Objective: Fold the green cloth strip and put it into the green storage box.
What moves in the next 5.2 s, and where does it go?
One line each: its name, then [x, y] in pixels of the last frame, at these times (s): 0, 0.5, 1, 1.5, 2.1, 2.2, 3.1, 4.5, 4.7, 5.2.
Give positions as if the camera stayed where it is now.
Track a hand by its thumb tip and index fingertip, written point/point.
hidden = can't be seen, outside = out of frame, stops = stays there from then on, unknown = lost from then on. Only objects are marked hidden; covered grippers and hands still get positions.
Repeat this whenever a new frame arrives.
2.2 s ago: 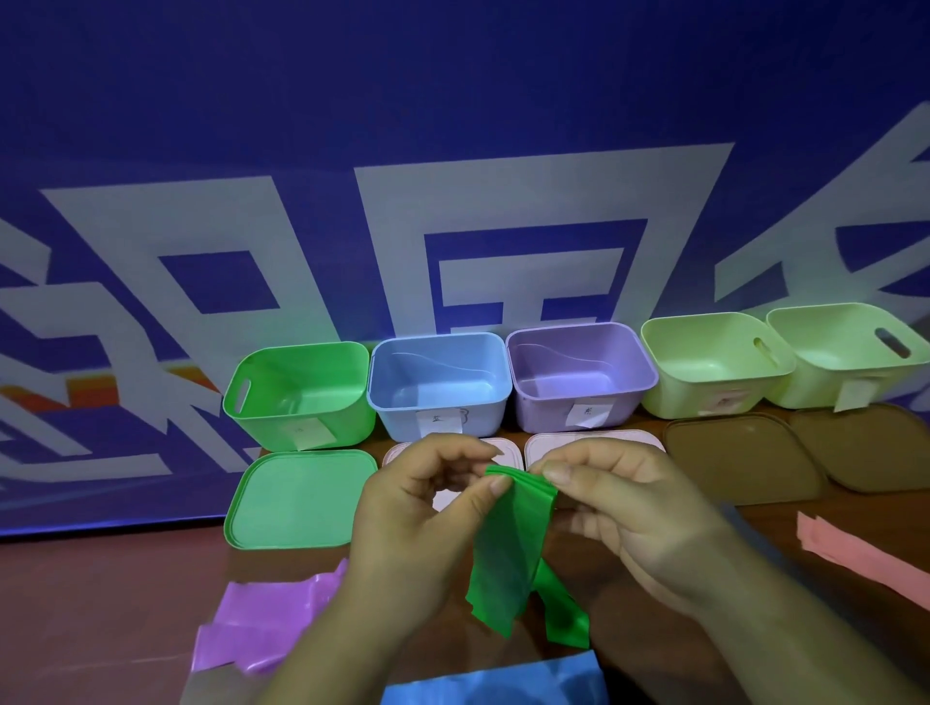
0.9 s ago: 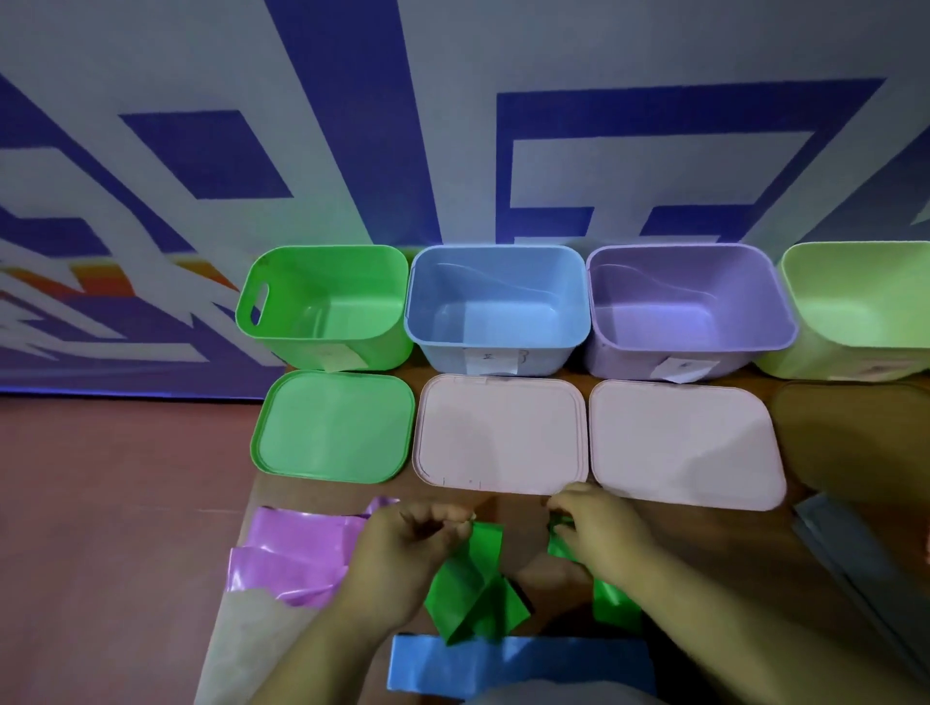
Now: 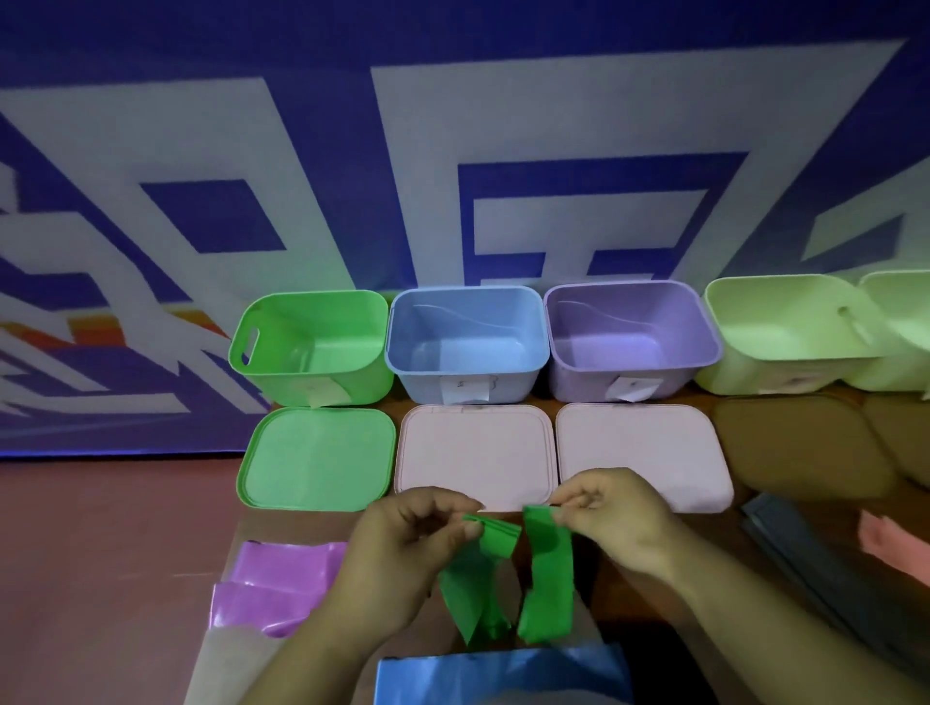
bunch of green cloth strips: [475, 577] [546, 609] outside [594, 657] [521, 625] [512, 597] [600, 511] outside outside outside
single green cloth strip: [548, 574] [584, 524] hidden hidden hidden hidden hidden hidden hidden hidden
left hand: [472, 532]/[481, 516] [546, 581]/[543, 556] [568, 621]/[541, 553] [580, 593]/[548, 494] [534, 544]/[520, 506] [516, 539]/[509, 499] [679, 523]/[526, 277] outside [889, 335]/outside [866, 345]/outside
right hand: [557, 521]/[551, 514] [590, 510]/[597, 511] [609, 600]/[620, 588] [645, 611]/[633, 610] [550, 607]/[553, 531] [534, 552]/[530, 518] [693, 355]/[711, 319] outside outside outside

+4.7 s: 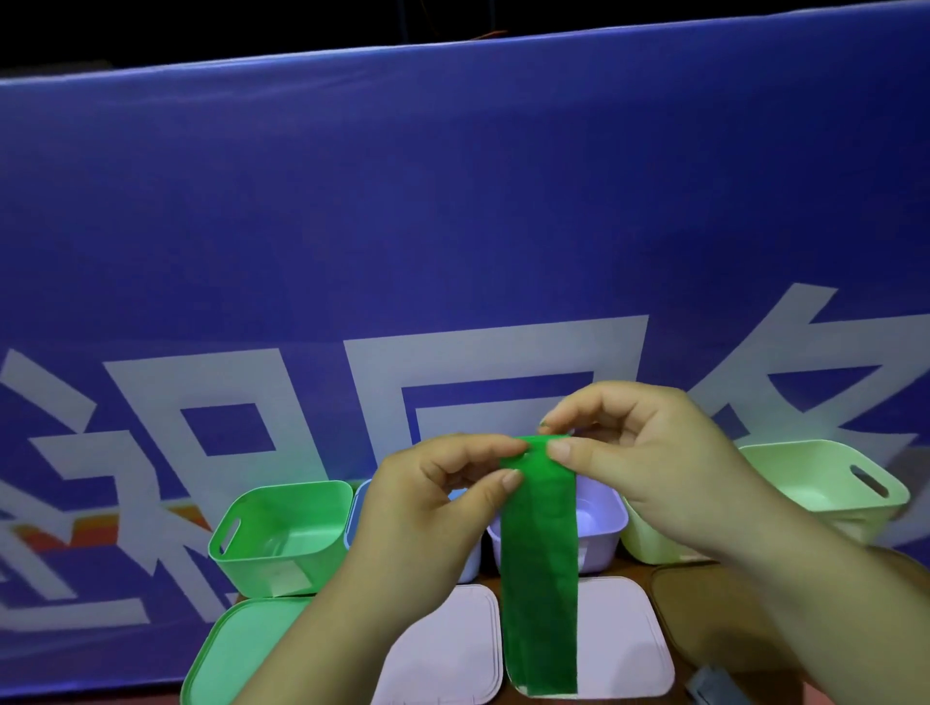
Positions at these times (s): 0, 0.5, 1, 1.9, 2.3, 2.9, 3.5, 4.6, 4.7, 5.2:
bunch of green cloth strips: [541, 564] [523, 577] [512, 574] [527, 566] [528, 577] [535, 573] [524, 569] [535, 582] [530, 589] [534, 555]
left hand: [509, 476]/[524, 448] [503, 481]/[514, 452] [511, 504]/[512, 477] [501, 492]/[511, 473] [519, 497]/[528, 477] [523, 512]/[529, 481] [529, 507]/[525, 475] [518, 515]/[522, 474] [517, 514]/[521, 475] [519, 503]/[520, 466]
right hand: [552, 445]/[542, 428] [541, 477]/[530, 457] [534, 487]/[528, 473] [540, 506]/[531, 473] [544, 499]/[539, 474] [547, 491]/[540, 480] [548, 513]/[540, 479] [548, 499]/[541, 475] [550, 503]/[539, 478] [544, 510]/[536, 471]

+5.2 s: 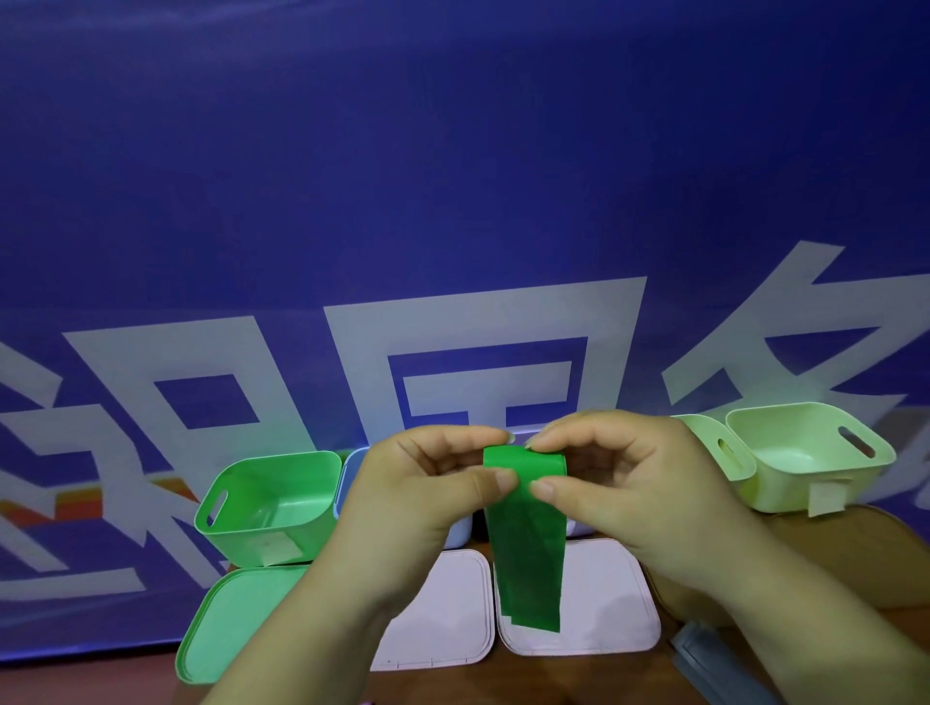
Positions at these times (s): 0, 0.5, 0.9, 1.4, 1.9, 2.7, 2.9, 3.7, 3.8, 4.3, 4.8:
bunch of green cloth strips: [527, 538] [524, 571] [526, 550] [522, 555] [530, 552] [537, 548] [548, 549] [550, 555] [555, 553] [555, 552] [545, 551]
left hand: [511, 483]/[512, 443] [508, 488]/[511, 457] [513, 499]/[519, 463] [510, 484]/[508, 453] [519, 496]/[513, 450] [513, 492]/[516, 448] [515, 487]/[519, 448] [530, 501]/[526, 458] [530, 503]/[529, 459] [542, 507]/[536, 456] [529, 499]/[525, 453]
right hand: [538, 490]/[530, 449] [542, 483]/[536, 452] [545, 469]/[533, 463] [540, 501]/[534, 455] [542, 488]/[539, 449] [545, 496]/[542, 447] [547, 492]/[547, 446] [556, 492]/[550, 455] [561, 489]/[552, 455] [559, 473]/[557, 451] [551, 504]/[548, 456]

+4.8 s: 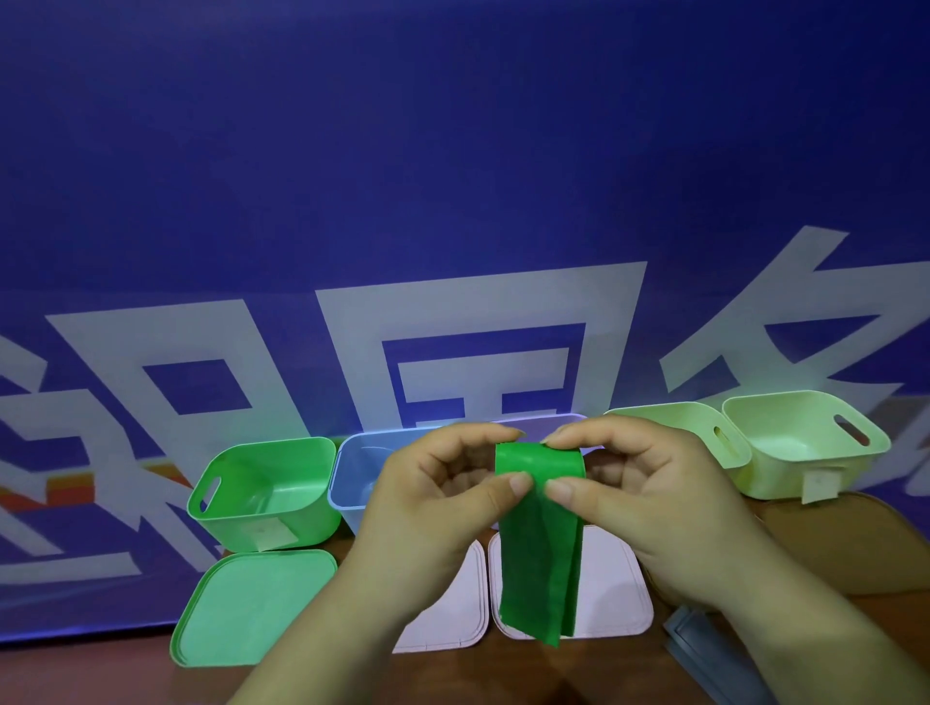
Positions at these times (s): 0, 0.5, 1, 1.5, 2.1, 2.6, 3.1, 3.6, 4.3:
left hand: [525, 488]/[521, 441] [532, 492]/[525, 440] [528, 494]/[524, 440] [522, 479]/[526, 449] [528, 501]/[523, 445] [527, 501]/[525, 447] [522, 498]/[522, 451] [526, 508]/[524, 453] [506, 507]/[508, 467]
right hand: [547, 493]/[545, 444] [563, 472]/[545, 443] [565, 477]/[547, 446] [553, 489]/[548, 441] [560, 469]/[550, 447] [553, 480]/[555, 444] [568, 500]/[555, 450] [564, 485]/[554, 456] [545, 517]/[536, 459]

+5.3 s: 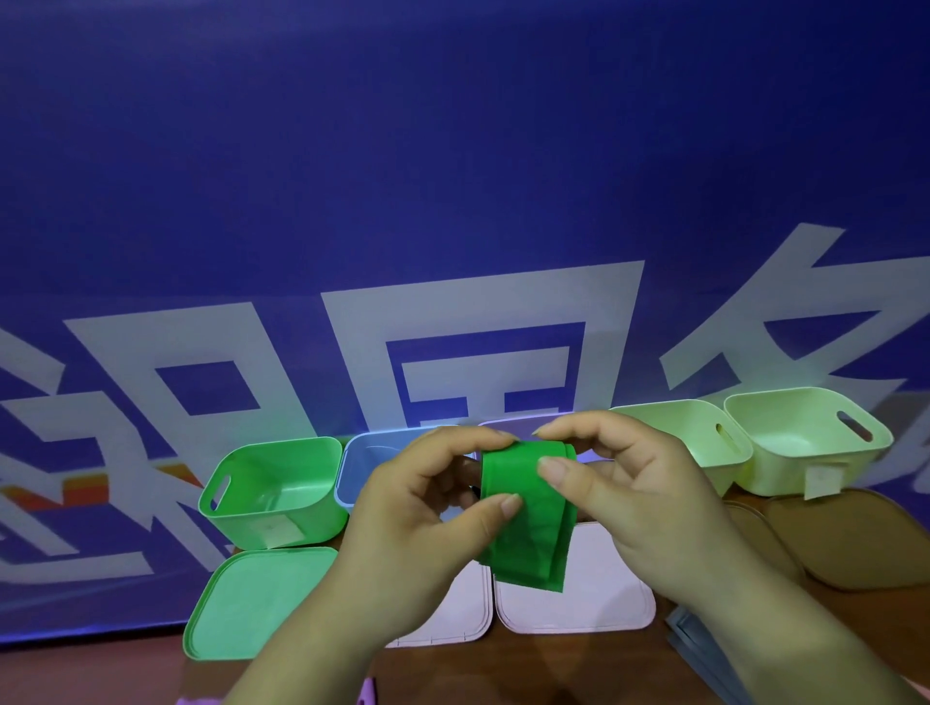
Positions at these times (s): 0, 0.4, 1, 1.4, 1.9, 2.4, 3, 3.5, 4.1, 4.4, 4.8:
bunch of green cloth strips: [529, 515] [527, 504] [531, 500] [532, 499] [528, 492] [533, 486] [529, 484] [529, 482] [535, 488] [527, 479] [530, 473]
left hand: [515, 501]/[508, 439] [518, 493]/[504, 435] [518, 498]/[505, 425] [516, 497]/[509, 443] [514, 483]/[508, 438] [514, 486]/[501, 418] [520, 493]/[511, 437] [511, 476]/[502, 418] [518, 493]/[517, 452] [518, 487]/[509, 448] [523, 491]/[517, 437]
right hand: [547, 466]/[540, 441] [542, 496]/[536, 438] [538, 476]/[537, 439] [546, 465]/[535, 443] [544, 493]/[537, 435] [551, 482]/[538, 434] [544, 481]/[539, 429] [544, 481]/[537, 438] [555, 462]/[537, 442] [547, 482]/[533, 437] [554, 485]/[543, 440]

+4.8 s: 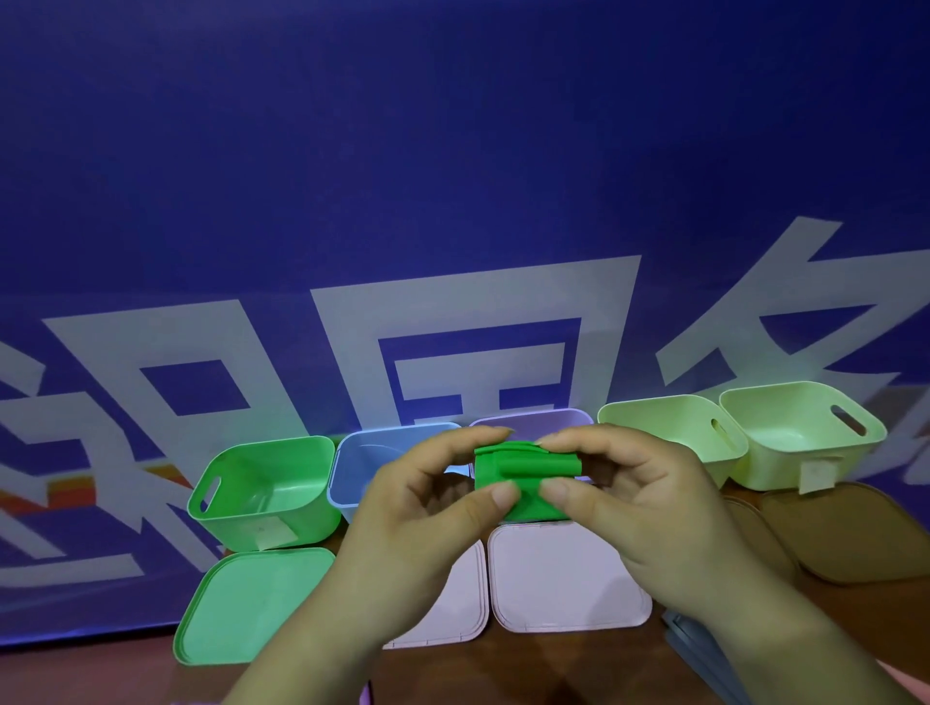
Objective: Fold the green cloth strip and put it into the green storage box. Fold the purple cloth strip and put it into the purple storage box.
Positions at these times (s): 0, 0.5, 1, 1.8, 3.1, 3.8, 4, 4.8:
bunch of green cloth strips: [527, 480] [532, 483] [475, 524] [230, 500] [274, 500] stops
left hand: [520, 498]/[514, 441] [523, 512]/[520, 468] [471, 536]/[462, 502] [231, 497]/[237, 483] [253, 531]/[253, 501] outside outside outside
right hand: [552, 492]/[541, 445] [565, 488]/[551, 455] [500, 524]/[493, 495] [291, 521]/[311, 481] [299, 535]/[322, 505] outside/[245, 686] outside/[203, 696] outside

